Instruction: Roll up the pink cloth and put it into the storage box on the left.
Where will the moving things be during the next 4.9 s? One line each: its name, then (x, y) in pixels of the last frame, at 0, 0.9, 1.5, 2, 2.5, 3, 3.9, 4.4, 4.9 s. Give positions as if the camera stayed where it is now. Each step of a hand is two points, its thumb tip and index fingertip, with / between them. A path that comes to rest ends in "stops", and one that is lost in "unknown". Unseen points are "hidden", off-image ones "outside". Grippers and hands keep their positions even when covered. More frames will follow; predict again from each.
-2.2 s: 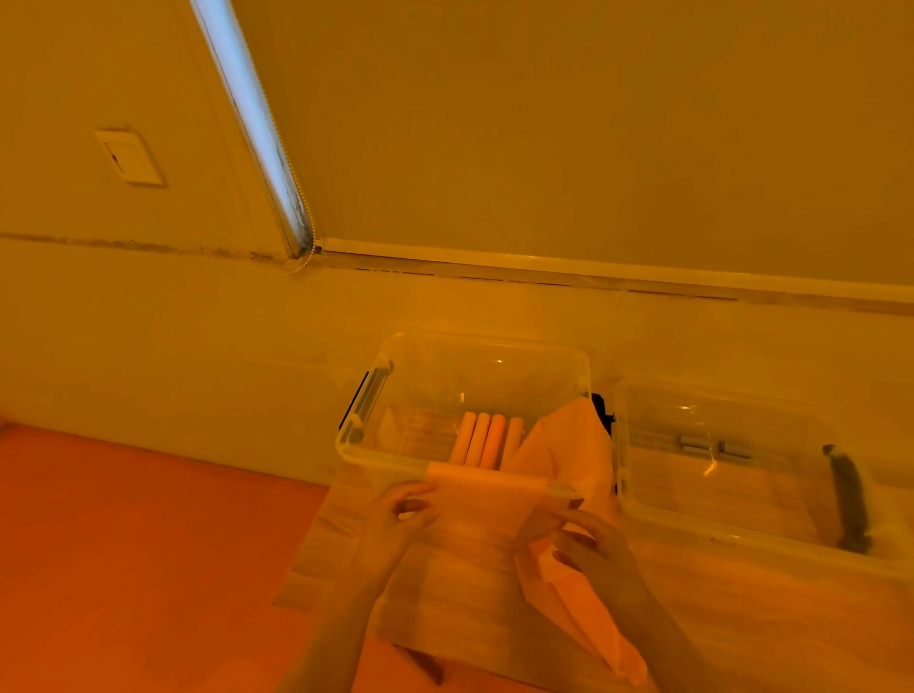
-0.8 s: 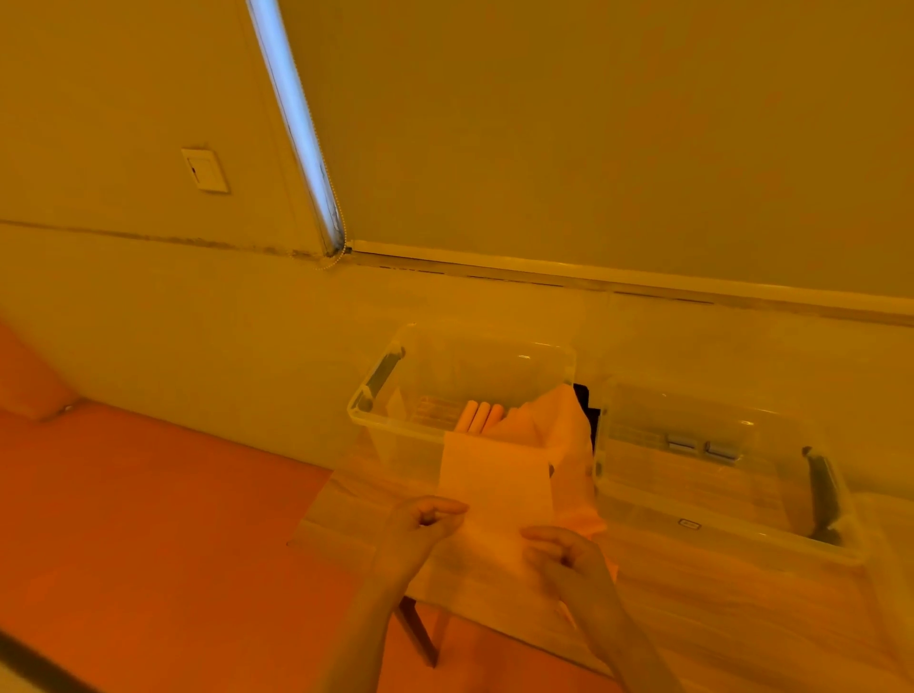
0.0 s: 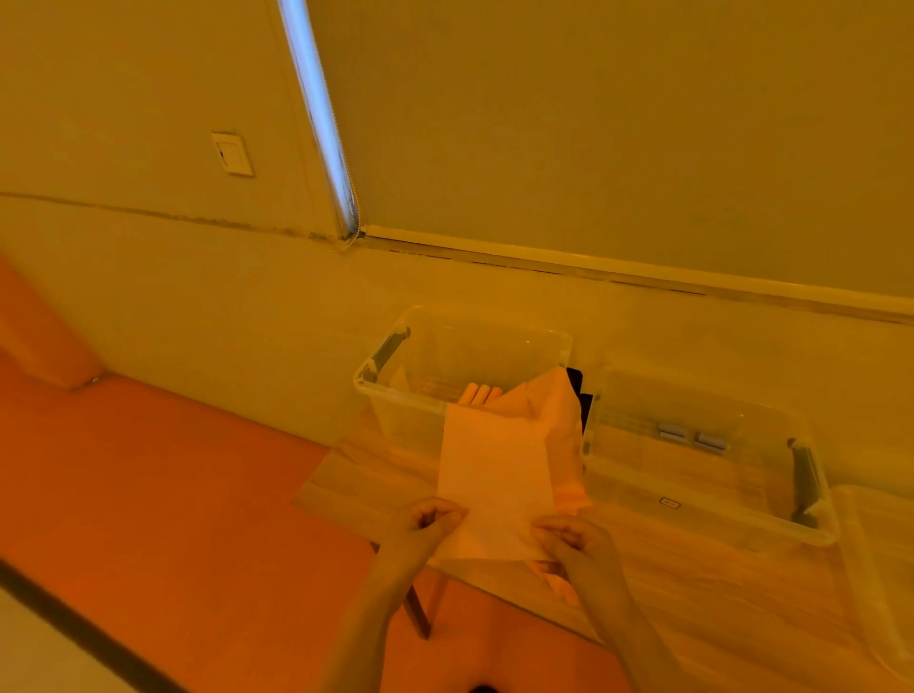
long pink cloth strip: (503, 464) (517, 484) (521, 485) (523, 493) (525, 498) (529, 499) (533, 499) stops
left hand: (458, 515)/(465, 517) (481, 603)/(479, 570) (475, 591)/(482, 587) (467, 596)/(462, 586) (464, 611)/(488, 611) (474, 632)/(487, 607) (480, 614)/(485, 614) (482, 618)/(494, 617) (484, 620)/(495, 627)
right hand: (537, 536)/(533, 526) (563, 617)/(560, 576) (573, 593)/(568, 584) (577, 606)/(584, 593) (586, 615)/(575, 602) (587, 621)/(582, 605) (597, 621)/(595, 607) (600, 631)/(596, 616) (601, 629)/(597, 620)

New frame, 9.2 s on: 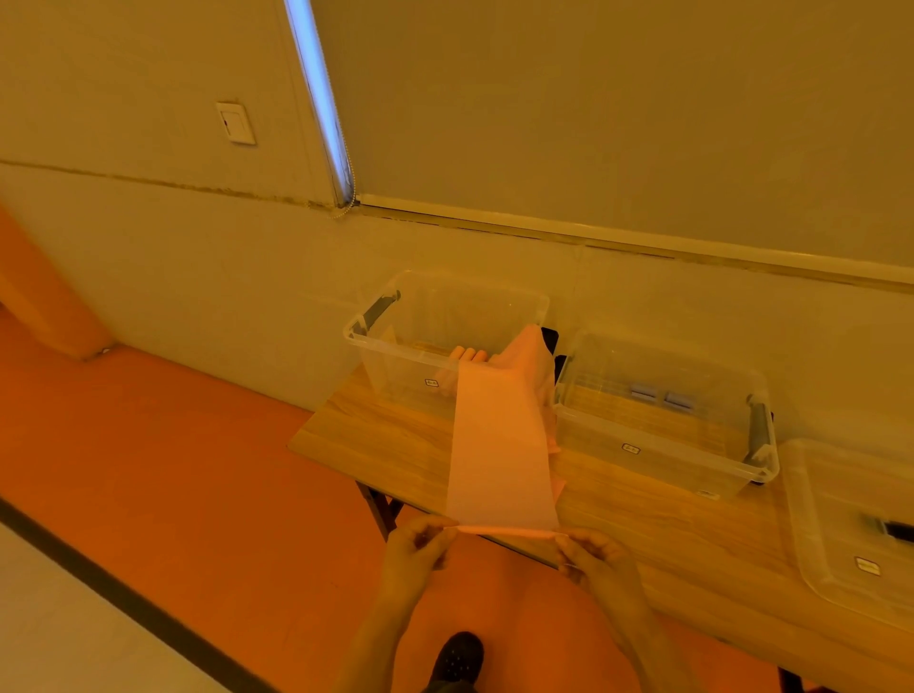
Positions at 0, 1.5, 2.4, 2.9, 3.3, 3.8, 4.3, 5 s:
long pink cloth strip: (506, 432) (512, 424) (525, 404) (511, 379) (493, 360) (490, 353) (489, 341) (493, 340)
left hand: (452, 531)/(460, 530) (466, 476)/(468, 478) (477, 423)/(478, 408) (465, 351)/(465, 347) (456, 319)/(460, 310) (466, 316)/(467, 306) (469, 286)/(472, 282) (473, 296)/(479, 292)
right hand: (559, 540)/(557, 533) (573, 486)/(570, 477) (594, 427)/(589, 422) (565, 363)/(564, 356) (544, 333)/(539, 323) (545, 331)/(542, 328) (550, 318)/(543, 310) (554, 316)/(558, 308)

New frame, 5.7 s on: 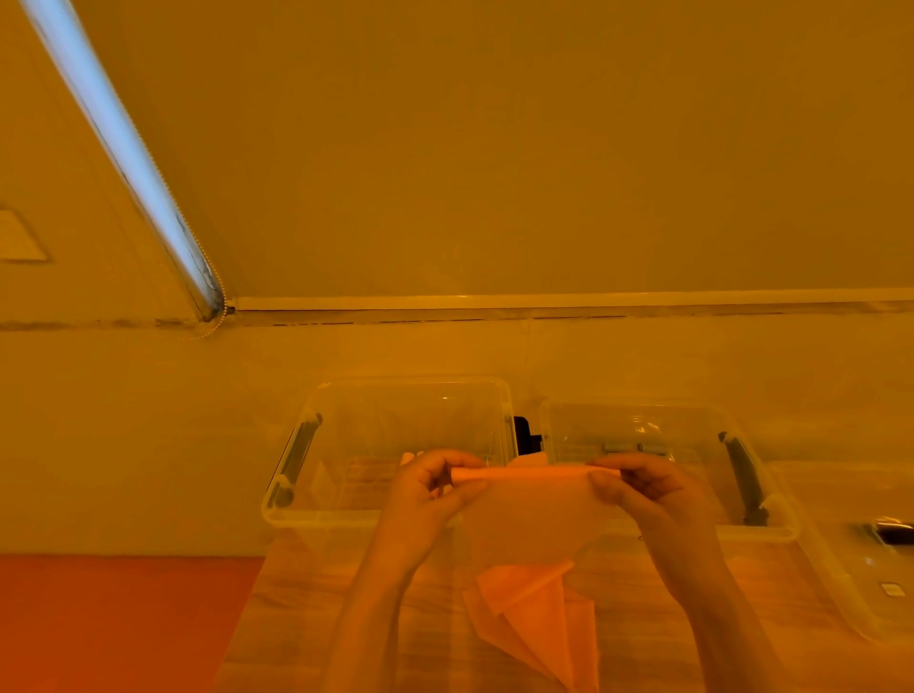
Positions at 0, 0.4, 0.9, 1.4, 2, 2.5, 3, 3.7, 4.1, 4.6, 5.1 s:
left hand: (494, 475)/(486, 459) (486, 471)/(494, 460) (501, 479)/(494, 464) (497, 471)/(496, 462) (492, 487)/(494, 474) (488, 478)/(488, 473) (481, 467)/(484, 471) (490, 472)/(488, 468) (487, 483)/(488, 469) (486, 479)/(489, 474) (494, 495)/(493, 482)
right hand: (595, 479)/(591, 467) (601, 472)/(590, 471) (593, 486)/(590, 480) (588, 488)/(592, 474) (589, 486)/(586, 475) (581, 490)/(580, 484) (577, 488)/(574, 480) (577, 484)/(580, 471) (574, 497)/(576, 477) (574, 494)/(575, 486) (579, 501)/(578, 481)

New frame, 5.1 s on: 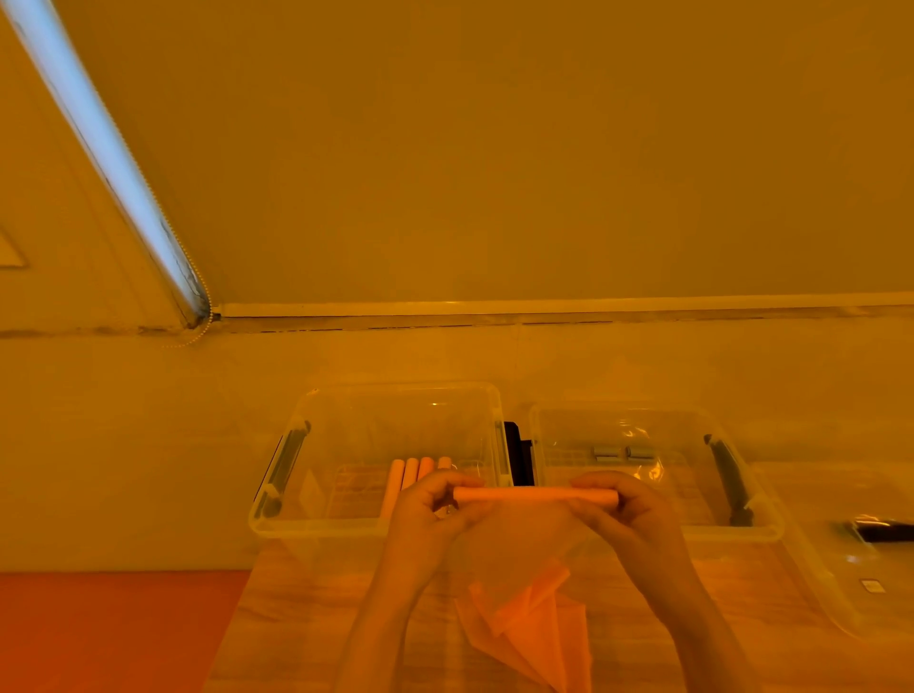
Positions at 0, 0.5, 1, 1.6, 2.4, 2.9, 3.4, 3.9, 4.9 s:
long pink cloth strip: (523, 557) (529, 564) (537, 564) (537, 572) (541, 578) (539, 574) stops
left hand: (486, 501)/(485, 487) (482, 498)/(492, 490) (480, 490)/(495, 483) (489, 501)/(497, 489) (498, 515)/(502, 501) (480, 498)/(477, 484) (489, 508)/(486, 485) (478, 491)/(487, 482) (477, 494)/(482, 485)
right hand: (571, 504)/(569, 485) (579, 508)/(573, 494) (593, 509)/(591, 490) (590, 522)/(587, 492) (602, 510)/(594, 507) (586, 518)/(581, 506) (591, 506)/(586, 500) (576, 518)/(571, 506) (586, 518)/(583, 501)

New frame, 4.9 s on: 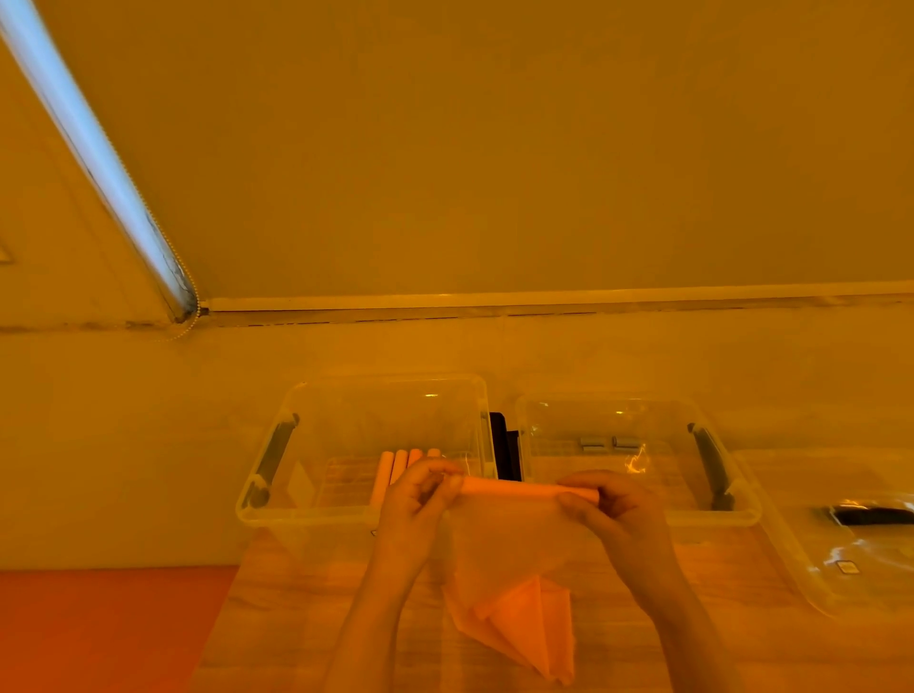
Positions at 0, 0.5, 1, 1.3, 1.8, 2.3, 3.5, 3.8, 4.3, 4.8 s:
long pink cloth strip: (513, 550) (510, 543) (508, 538) (507, 539) (510, 547) (552, 533) (603, 534) (616, 530) (636, 532) (634, 524)
left hand: (457, 478)/(462, 470) (463, 474)/(465, 471) (471, 480)/(476, 469) (469, 477)/(475, 469) (470, 484)/(473, 474) (510, 464)/(522, 456) (556, 476)/(560, 457) (567, 463)/(577, 450) (589, 461)/(597, 446) (590, 464)/(594, 448)
right hand: (562, 500)/(560, 484) (552, 499)/(552, 478) (555, 483)/(551, 474) (551, 490)/(550, 476) (560, 502)/(561, 474) (606, 473)/(605, 456) (638, 469)/(637, 454) (651, 466)/(659, 448) (676, 470)/(682, 447) (677, 468)/(684, 442)

